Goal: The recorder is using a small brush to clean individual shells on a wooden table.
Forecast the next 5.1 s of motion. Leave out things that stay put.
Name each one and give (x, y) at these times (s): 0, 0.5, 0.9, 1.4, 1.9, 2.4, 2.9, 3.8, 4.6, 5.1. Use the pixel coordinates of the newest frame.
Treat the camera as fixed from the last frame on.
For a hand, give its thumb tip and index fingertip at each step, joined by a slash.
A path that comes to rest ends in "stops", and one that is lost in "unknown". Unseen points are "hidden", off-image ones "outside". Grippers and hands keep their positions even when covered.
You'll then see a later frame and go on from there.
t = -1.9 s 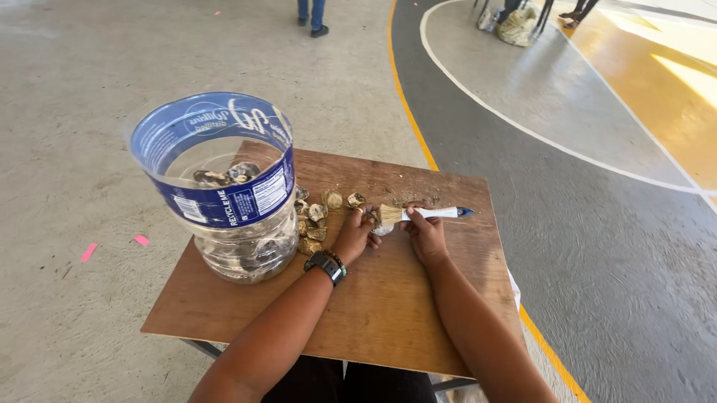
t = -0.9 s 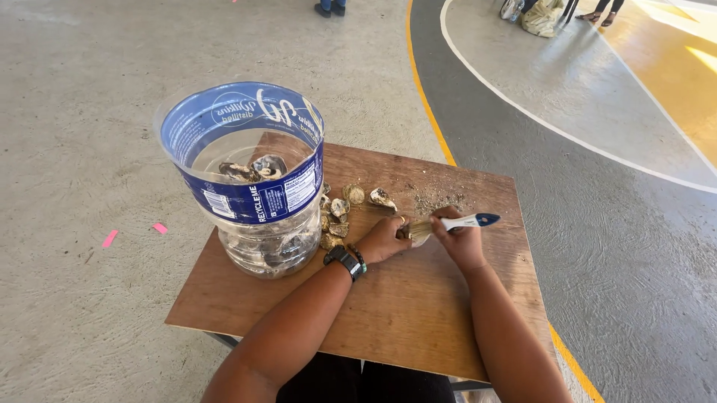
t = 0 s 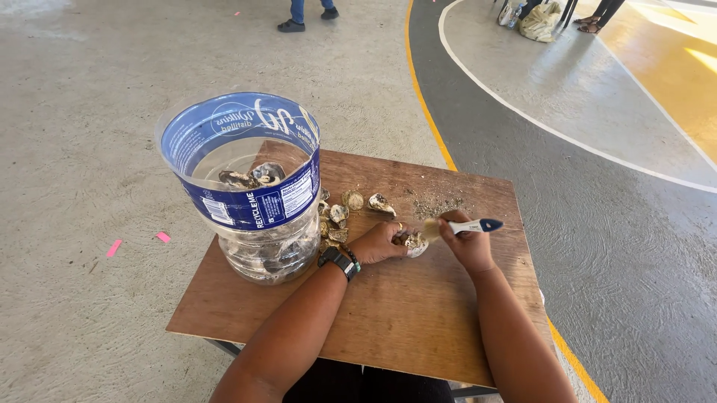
white paintbrush with blue tip: (460, 227) (467, 226) (464, 227) (469, 228) (453, 230) (448, 228) stops
left hand: (410, 254)/(416, 233) (409, 253)/(414, 229) (407, 245)/(414, 230) (407, 243)/(412, 231) (407, 246)/(413, 232) (407, 251)/(413, 234) (404, 251)/(412, 219) stops
right hand: (438, 222)/(439, 222) (443, 221)/(444, 219) (441, 224)/(441, 222) (443, 225)/(441, 228) (430, 231)/(426, 229) (427, 226)/(426, 229) (425, 227)/(425, 230) (427, 226)/(427, 228) stops

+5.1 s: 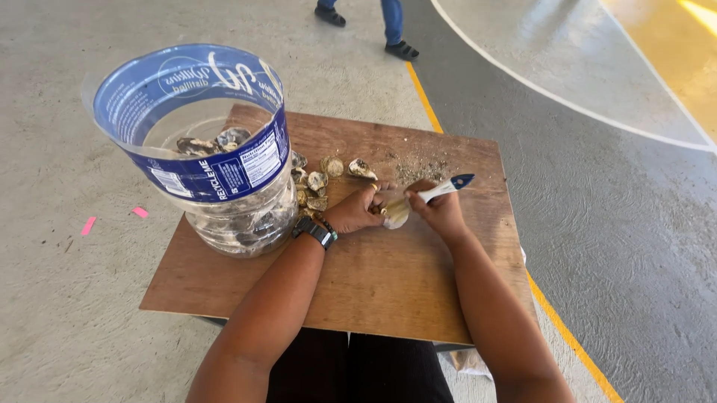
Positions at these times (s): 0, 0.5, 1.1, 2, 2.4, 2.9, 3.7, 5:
white paintbrush with blue tip: (429, 195) (434, 194) (450, 188) (449, 193) (449, 193) (447, 192) (443, 193) (426, 199)
right hand: (407, 195)/(407, 195) (411, 191)/(412, 192) (423, 182)/(423, 185) (423, 190)/(421, 194) (423, 187)/(422, 190) (421, 186)/(419, 191) (421, 188)/(424, 186) (406, 196)/(407, 197)

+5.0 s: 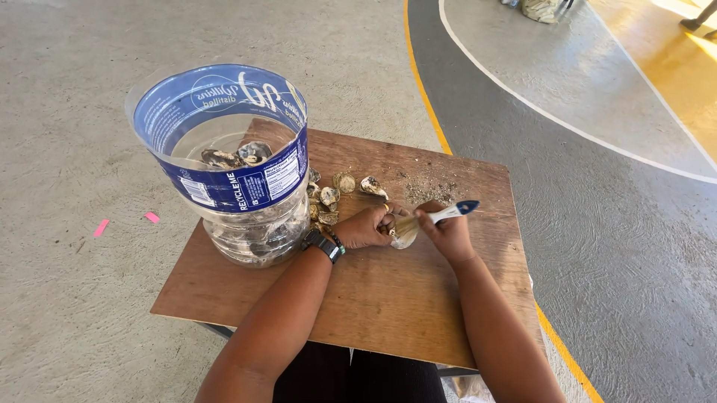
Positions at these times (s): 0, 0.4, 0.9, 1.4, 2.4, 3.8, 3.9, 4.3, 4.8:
left hand: (395, 243)/(405, 214) (395, 239)/(403, 216) (391, 230)/(395, 228) stops
right hand: (416, 213)/(417, 214) (411, 219)/(411, 220) (415, 215)/(415, 215) (428, 210)/(426, 208) (421, 214)/(422, 212) (416, 217)/(417, 218) (415, 217)/(417, 217) (418, 215)/(414, 215) (404, 224)/(405, 222)

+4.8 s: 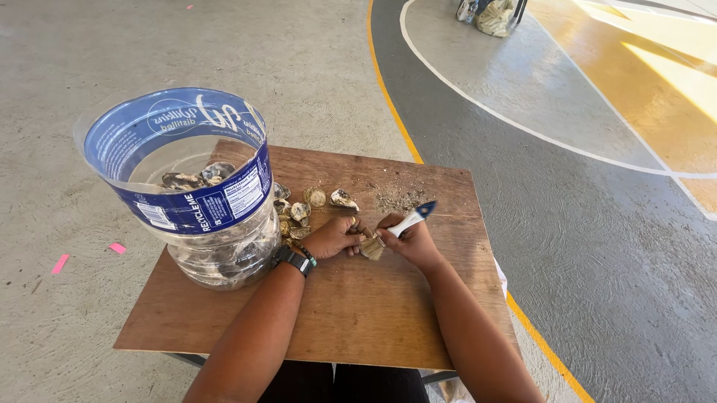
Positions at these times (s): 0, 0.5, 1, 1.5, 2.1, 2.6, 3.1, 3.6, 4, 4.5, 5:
white paintbrush with blue tip: (401, 227) (403, 227) (397, 229) (398, 229) (413, 221) (413, 222) (413, 219) (413, 221) (406, 223) (405, 226) (414, 220)
right hand: (378, 234)/(379, 232) (381, 231)/(382, 230) (376, 234)/(378, 233) (379, 233)/(378, 231) (395, 219)/(397, 218) (393, 219)/(394, 218) (396, 218)/(398, 215) (394, 219)/(395, 219) (388, 223)/(388, 221) (389, 225)/(388, 224) (395, 219)/(395, 219)

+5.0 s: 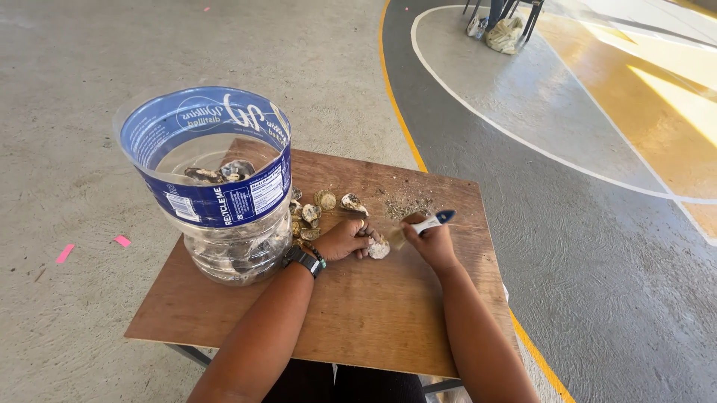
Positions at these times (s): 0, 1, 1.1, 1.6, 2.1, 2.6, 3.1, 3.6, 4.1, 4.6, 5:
white paintbrush with blue tip: (421, 227) (435, 221) (428, 225) (418, 228) (413, 231) (415, 229) (417, 227) (418, 226) (425, 223) (425, 224) (411, 230)
left hand: (372, 241)/(375, 240) (374, 250)/(379, 218) (374, 251)/(380, 212) (372, 253)/(378, 200) stops
right hand: (403, 225)/(402, 225) (416, 215)/(413, 217) (408, 218)/(405, 222) (397, 226)/(394, 227) (392, 231)/(392, 232) (396, 228)/(395, 229) (399, 225)/(396, 226) (399, 226)/(396, 226) (404, 220)/(402, 222) (405, 220)/(402, 225) (391, 229)/(389, 230)

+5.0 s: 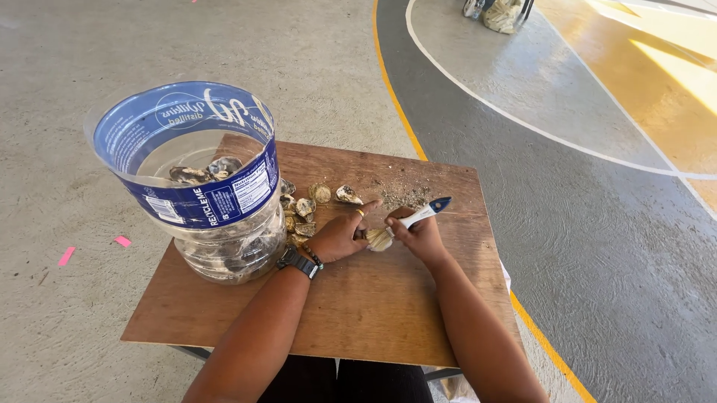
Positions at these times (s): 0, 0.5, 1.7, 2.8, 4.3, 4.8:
white paintbrush with blue tip: (409, 222) (413, 219) (413, 224) (421, 213) (426, 211) (417, 215)
left hand: (369, 246)/(376, 198) (371, 246)/(376, 197) (368, 247)/(374, 195) (363, 233)/(369, 227) (369, 243)/(367, 231) (371, 241)/(368, 230)
right hand: (388, 221)/(387, 223) (394, 218)/(393, 219) (391, 226)/(387, 225) (403, 209)/(403, 208) (405, 210)/(403, 213) (398, 216)/(394, 217)

